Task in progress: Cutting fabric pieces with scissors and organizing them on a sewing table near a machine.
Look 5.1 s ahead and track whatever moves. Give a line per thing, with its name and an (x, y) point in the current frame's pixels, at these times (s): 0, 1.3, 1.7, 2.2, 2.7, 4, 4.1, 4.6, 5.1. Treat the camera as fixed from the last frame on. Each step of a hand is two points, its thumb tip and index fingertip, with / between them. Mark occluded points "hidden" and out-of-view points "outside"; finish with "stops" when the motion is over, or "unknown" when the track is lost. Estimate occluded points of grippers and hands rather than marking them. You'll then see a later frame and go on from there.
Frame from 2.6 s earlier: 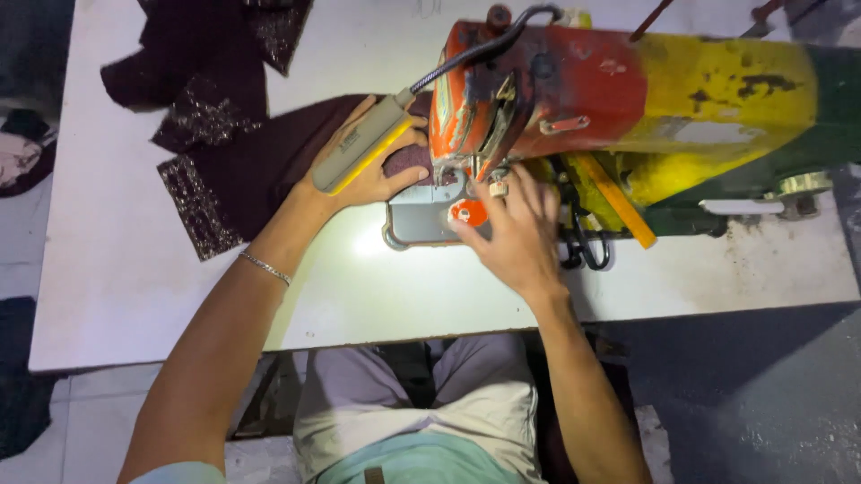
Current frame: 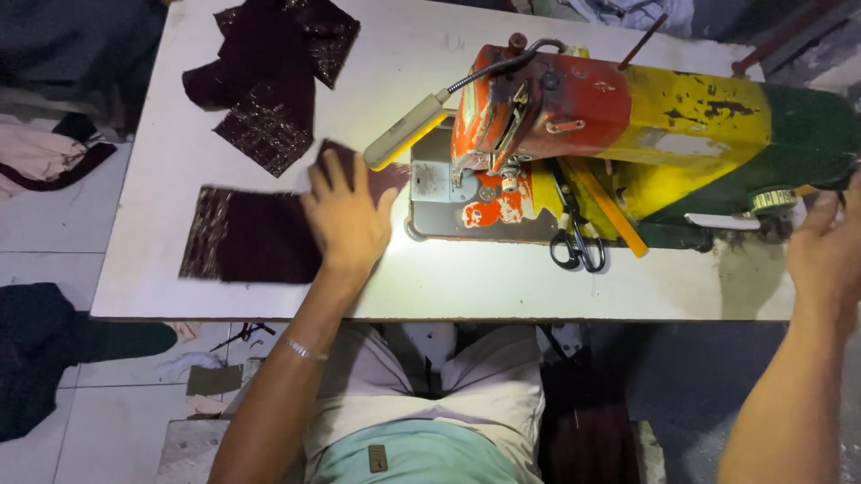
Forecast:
black tailor scissors: (570, 219) (412, 307) (475, 366) (457, 340) (464, 339) (455, 322) (456, 322) (452, 310) (505, 328)
seamed maroon and gold fabric strip: (280, 231) (265, 263) (276, 260) (292, 265) (296, 265) (304, 278) (304, 278) (306, 281) (286, 280)
left hand: (390, 188)/(354, 158) (353, 226)/(336, 183) (394, 257)/(384, 197) (415, 270)/(405, 211) (416, 268)/(405, 212) (421, 300)/(406, 232) (421, 301)/(407, 232) (422, 307)/(411, 237) (401, 295)/(395, 231)
right hand: (824, 201)/(835, 182) (427, 332)/(415, 309) (498, 413)/(479, 373) (441, 390)/(463, 349) (454, 384)/(466, 347) (440, 366)/(456, 336) (440, 366)/(456, 334) (435, 353)/(453, 325) (514, 345)/(506, 327)

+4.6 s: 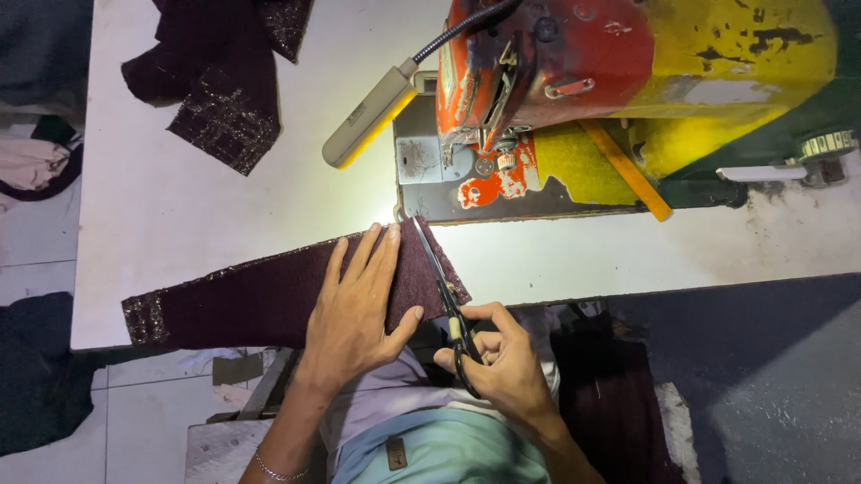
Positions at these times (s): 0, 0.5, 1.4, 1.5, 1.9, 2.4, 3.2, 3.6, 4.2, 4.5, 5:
black tailor scissors: (451, 312) (513, 326) (584, 218) stops
seamed maroon and gold fabric strip: (285, 294) (264, 296) (353, 268) (367, 281) (406, 314) (416, 297) (416, 245) (432, 262) (434, 258) (430, 255) (403, 264)
left hand: (419, 307)/(398, 232) (395, 295)/(381, 225) (384, 236)/(378, 233) (396, 253)/(390, 254) (391, 265)/(394, 258) (271, 216)/(270, 210) (409, 334)/(410, 253) (413, 292)/(414, 249) (423, 268)/(421, 260) (399, 242)/(398, 263) (325, 255)/(353, 257)
right hand: (438, 356)/(456, 321) (524, 339)/(515, 317) (435, 266)/(437, 227) (408, 274)/(408, 234) (429, 310)/(424, 293) (534, 307)/(538, 291) (430, 328)/(429, 270) (463, 242)/(461, 251) (447, 240)/(448, 244) (457, 235)/(451, 238) (507, 267)/(478, 253)

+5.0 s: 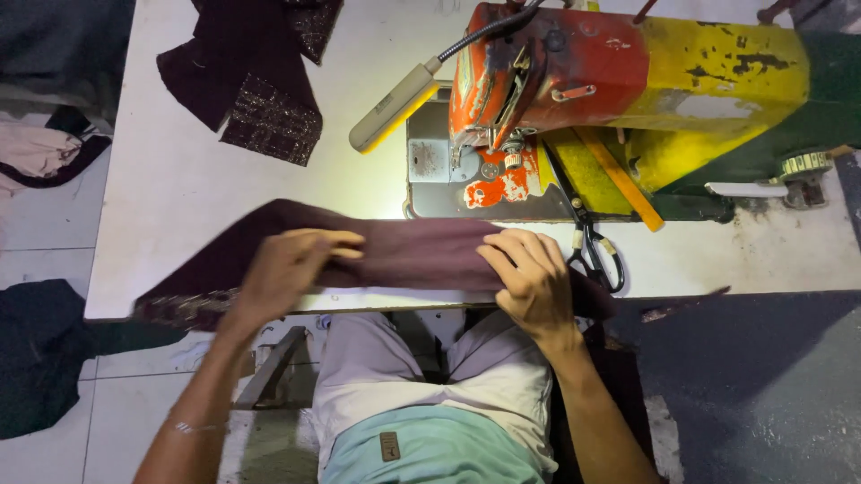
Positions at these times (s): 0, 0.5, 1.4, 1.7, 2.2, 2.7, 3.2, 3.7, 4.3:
seamed maroon and gold fabric strip: (410, 255) (317, 248) (332, 245) (316, 198) (311, 224) (291, 260) (309, 261) (297, 254) (317, 294)
maroon fabric strip with chalk mark: (266, 70) (266, 70) (266, 70) (266, 70) (266, 70) (266, 70) (266, 70) (266, 70) (307, 91)
left hand: (339, 241)/(364, 246) (215, 241)/(188, 205) (222, 237)/(214, 207) (145, 222)/(112, 204) (88, 224)/(81, 224) (46, 310)/(18, 257) (271, 269)/(241, 209) (273, 267)/(235, 201) (350, 183)/(360, 172)
right hand: (507, 265)/(481, 250) (529, 268)/(492, 247) (506, 237)/(513, 227) (528, 239)/(520, 218) (521, 224)/(520, 217) (516, 235)/(519, 206) (423, 247)/(430, 241) (777, 319)/(802, 324) (473, 257)/(448, 250)

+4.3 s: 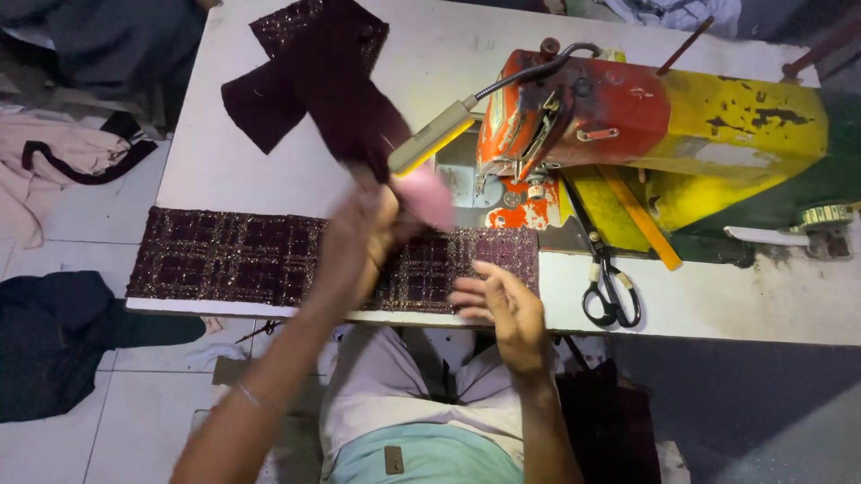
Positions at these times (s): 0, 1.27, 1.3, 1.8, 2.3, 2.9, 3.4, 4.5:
seamed maroon and gold fabric strip: (303, 261) (303, 261) (303, 261) (303, 261) (303, 261) (303, 261) (303, 261) (355, 305)
maroon fabric strip with chalk mark: (357, 114) (345, 244) (340, 245) (342, 256) (335, 254) (344, 260) (332, 262) (345, 265)
left hand: (388, 199)/(397, 190) (203, 213)/(182, 196) (197, 213)/(178, 198) (192, 233)/(120, 171) (183, 245)/(156, 206) (193, 256)/(166, 222) (158, 248)/(130, 215) (356, 272)/(342, 224)
right hand: (497, 277)/(472, 270) (552, 246)/(554, 235) (544, 243)/(550, 233) (537, 256)/(551, 233) (530, 273)/(539, 240) (524, 279)/(537, 240) (524, 285)/(538, 237) (519, 287)/(532, 255)

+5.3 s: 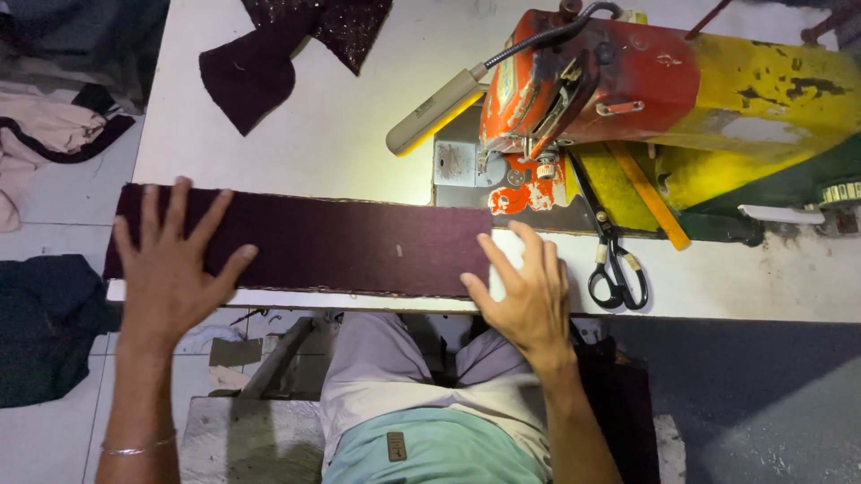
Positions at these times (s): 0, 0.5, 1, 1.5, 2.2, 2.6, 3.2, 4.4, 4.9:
seamed maroon and gold fabric strip: (307, 288) (296, 285) (298, 288) (299, 282) (297, 276) (291, 274) (302, 239) stops
maroon fabric strip with chalk mark: (307, 245) (301, 240) (300, 244) (299, 239) (298, 234) (293, 233) (299, 200) (305, 198) (308, 200)
left hand: (258, 252)/(233, 195) (456, 288)/(458, 225) (463, 293)/(465, 228) (462, 272)/(470, 222) (462, 265)/(470, 215) (461, 264)/(468, 211) (461, 224)/(468, 177) (472, 230)/(488, 187) (472, 229)/(488, 187)
right hand: (468, 276)/(482, 238) (539, 243)/(530, 228) (529, 245)/(525, 236) (492, 200)/(486, 186) (500, 176)/(502, 179) (482, 205)/(486, 206) (520, 164)/(524, 171) (704, 211)/(736, 206) (699, 212)/(750, 204)

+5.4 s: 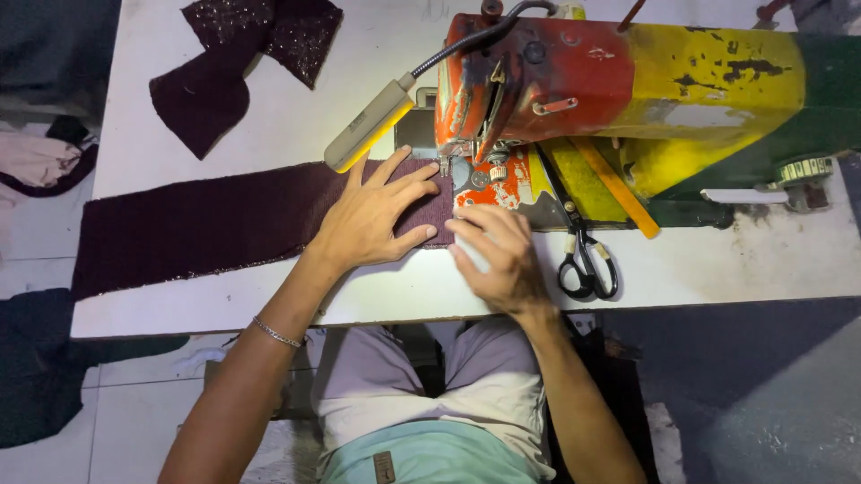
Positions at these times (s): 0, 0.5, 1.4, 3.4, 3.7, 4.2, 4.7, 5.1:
black tailor scissors: (577, 226) (577, 226) (577, 226) (577, 226) (577, 226) (549, 231) (374, 294) (439, 327)
seamed maroon and gold fabric strip: (262, 259) (260, 252) (259, 224) (248, 204) (252, 225) (209, 313) (207, 314) (214, 320)
maroon fabric strip with chalk mark: (262, 215) (259, 209) (259, 180) (248, 160) (252, 182) (215, 263) (210, 265) (221, 271)
left hand: (432, 231)/(435, 195) (431, 225)/(432, 186) (435, 189)/(429, 145) (426, 153)/(443, 124) (406, 155)/(404, 122) (335, 209)/(310, 170) (335, 208)/(301, 169) (363, 269)/(375, 226)
right hand: (457, 246)/(451, 226) (442, 243)/(442, 232) (445, 212)/(447, 196) unknown

